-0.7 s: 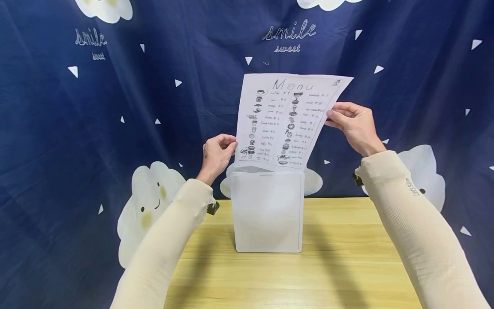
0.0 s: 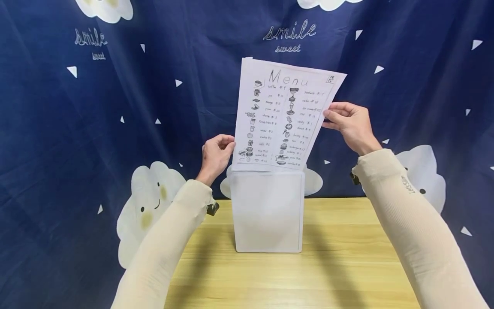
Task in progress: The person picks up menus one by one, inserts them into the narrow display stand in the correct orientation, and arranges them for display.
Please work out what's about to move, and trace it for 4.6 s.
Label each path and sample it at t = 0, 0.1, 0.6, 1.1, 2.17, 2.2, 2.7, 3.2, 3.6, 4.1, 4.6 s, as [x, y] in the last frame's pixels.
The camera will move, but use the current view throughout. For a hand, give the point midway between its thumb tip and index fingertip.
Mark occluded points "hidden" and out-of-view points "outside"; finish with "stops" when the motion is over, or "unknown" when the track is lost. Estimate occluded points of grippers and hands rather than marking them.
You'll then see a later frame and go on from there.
white paper menu sheet: [279, 118] [278, 117] [276, 119] [276, 127] [274, 125] [274, 125] [273, 124] [272, 123] [272, 124] stops
right hand: [323, 110] [322, 110] [320, 110] [319, 110] [315, 111] [315, 111] [315, 105] [317, 88] [318, 77] [315, 77] [314, 80]

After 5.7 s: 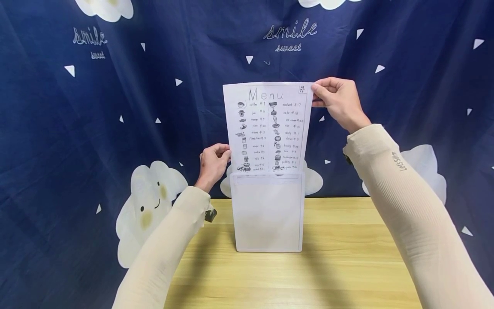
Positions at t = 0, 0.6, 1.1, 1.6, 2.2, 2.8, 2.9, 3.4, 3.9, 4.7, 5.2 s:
white paper menu sheet: [268, 133] [268, 136] [268, 139] [268, 143] [267, 148] [267, 148] [267, 148] [268, 150] [268, 152] [268, 155] [267, 158]
right hand: [310, 88] [310, 91] [310, 93] [308, 97] [307, 102] [307, 103] [307, 104] [308, 105] [309, 106] [307, 110] [306, 113]

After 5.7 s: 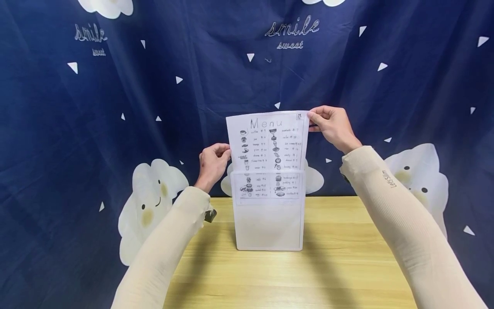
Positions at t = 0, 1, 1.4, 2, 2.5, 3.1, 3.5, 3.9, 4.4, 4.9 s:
white paper menu sheet: [268, 160] [268, 164] [268, 163] [268, 163] [268, 165] [268, 168] stops
left hand: [229, 149] [229, 147] [227, 132] [229, 126] [228, 128] [226, 133] stops
right hand: [307, 115] [305, 120] [305, 120] [305, 119] [306, 121] [304, 124] [304, 123] [304, 125] stops

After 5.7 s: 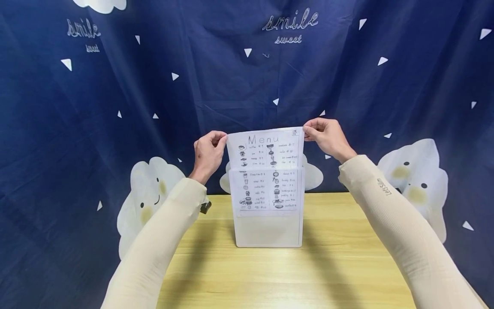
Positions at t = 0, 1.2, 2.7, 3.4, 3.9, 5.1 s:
white paper menu sheet: [266, 173] [267, 176] [266, 179] [266, 181] [267, 182] [267, 186]
left hand: [225, 136] [225, 138] [226, 142] [226, 144] [228, 145] [229, 149]
right hand: [303, 129] [303, 133] [302, 138] [302, 140] [302, 141] [302, 146]

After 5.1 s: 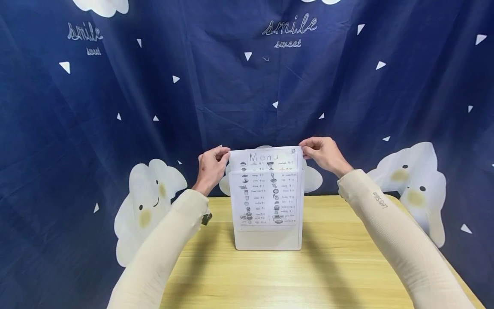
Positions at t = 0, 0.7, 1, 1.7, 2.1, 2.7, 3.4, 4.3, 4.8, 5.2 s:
white paper menu sheet: [266, 189] [266, 190] [266, 191] [266, 193] [267, 193] [267, 195] [267, 197] [266, 200] [267, 202] [266, 204]
left hand: [228, 151] [229, 153] [229, 154] [229, 156] [230, 156] [230, 157] [231, 159] [230, 163] stops
right hand: [301, 148] [301, 150] [301, 151] [301, 152] [301, 154] [301, 155] [302, 157] [301, 161] [301, 163] [300, 165]

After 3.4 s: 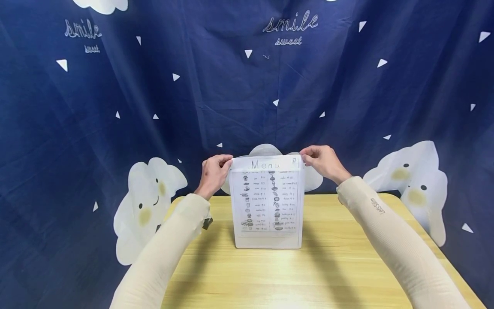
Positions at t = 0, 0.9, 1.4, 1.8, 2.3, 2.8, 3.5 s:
white paper menu sheet: [267, 196] [267, 199] [267, 201] [267, 203] stops
left hand: [231, 158] [230, 162] [231, 163] [230, 165] [231, 167] [232, 170] [232, 171]
right hand: [302, 156] [301, 160] [301, 162] [301, 164] [302, 166] stops

